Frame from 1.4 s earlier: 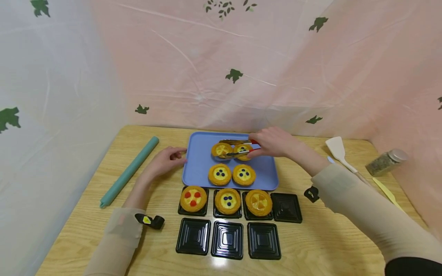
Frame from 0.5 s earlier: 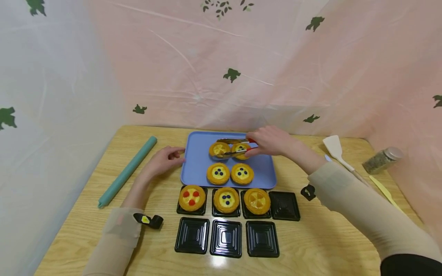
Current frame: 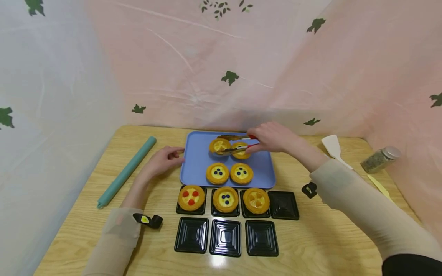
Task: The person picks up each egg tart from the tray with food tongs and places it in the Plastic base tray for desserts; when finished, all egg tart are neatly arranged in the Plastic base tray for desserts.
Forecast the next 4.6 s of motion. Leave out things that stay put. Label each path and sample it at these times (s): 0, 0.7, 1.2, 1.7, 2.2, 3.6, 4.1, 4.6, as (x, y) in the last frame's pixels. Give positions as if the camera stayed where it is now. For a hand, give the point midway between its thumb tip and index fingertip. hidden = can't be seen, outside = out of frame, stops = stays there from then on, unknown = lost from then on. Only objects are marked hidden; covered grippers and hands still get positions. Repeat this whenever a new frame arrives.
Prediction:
metal food tongs with red handles: (245, 143) (265, 143) (299, 155) (316, 170) (324, 186) (323, 203) stops
egg tart with yellow fruit pieces: (220, 146) (237, 146) (266, 156) (280, 169) (287, 184) (287, 201) stops
right hand: (252, 149) (273, 149) (304, 162) (320, 175) (330, 191) (327, 207) stops

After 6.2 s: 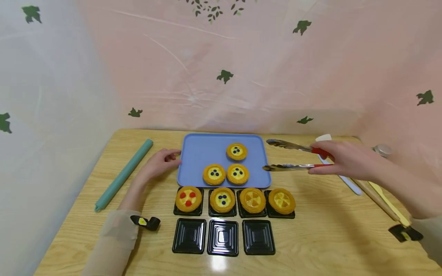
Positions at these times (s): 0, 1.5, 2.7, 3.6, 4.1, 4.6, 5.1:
metal food tongs with red handles: (306, 157) (263, 149) (262, 149) (262, 150) (263, 146) (257, 142) (238, 172)
egg tart with three blueberries: (237, 152) (237, 152) (237, 152) (237, 152) (236, 146) (226, 146) (204, 181)
right hand: (310, 162) (268, 155) (267, 154) (267, 154) (268, 151) (265, 150) (243, 176)

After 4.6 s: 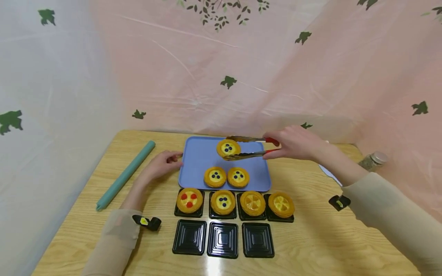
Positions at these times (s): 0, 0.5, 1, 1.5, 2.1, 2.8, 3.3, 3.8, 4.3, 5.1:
metal food tongs with red handles: (259, 146) (241, 175) (232, 205) (228, 217) stops
egg tart with three blueberries: (229, 150) (207, 183) (193, 222) (191, 233) stops
right hand: (267, 154) (246, 179) (232, 208) (232, 220) (232, 222) (232, 223) (232, 223) (231, 222) stops

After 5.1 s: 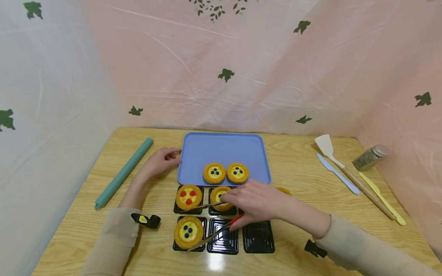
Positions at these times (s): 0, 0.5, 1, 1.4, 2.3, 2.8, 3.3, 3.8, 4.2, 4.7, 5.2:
metal food tongs with red handles: (226, 213) (228, 203) (239, 169) (243, 160) stops
right hand: (228, 217) (229, 204) (243, 173) (250, 166) (246, 168) stops

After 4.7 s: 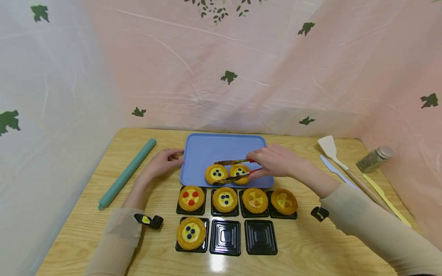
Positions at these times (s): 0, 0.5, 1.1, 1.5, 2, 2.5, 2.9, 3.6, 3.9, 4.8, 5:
metal food tongs with red handles: (246, 167) (245, 164) (254, 175) (262, 203) (264, 216) stops
egg tart with three blueberries: (217, 174) (216, 171) (218, 184) (222, 215) (226, 230) (227, 233) stops
right hand: (249, 172) (250, 169) (258, 180) (263, 205) (265, 219) stops

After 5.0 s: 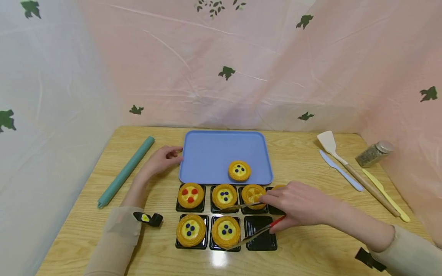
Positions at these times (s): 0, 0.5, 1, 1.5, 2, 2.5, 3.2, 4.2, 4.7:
metal food tongs with red handles: (263, 215) (279, 169) (273, 165) (270, 166) (269, 167) (269, 168) (270, 168) (283, 166) (302, 196)
egg tart with three blueberries: (240, 171) (240, 171) (240, 171) (240, 171) (240, 171) (239, 170) (240, 171) (247, 167) (258, 199)
right hand: (264, 217) (280, 175) (279, 171) (276, 172) (275, 173) (276, 173) (276, 174) (288, 170) (306, 200)

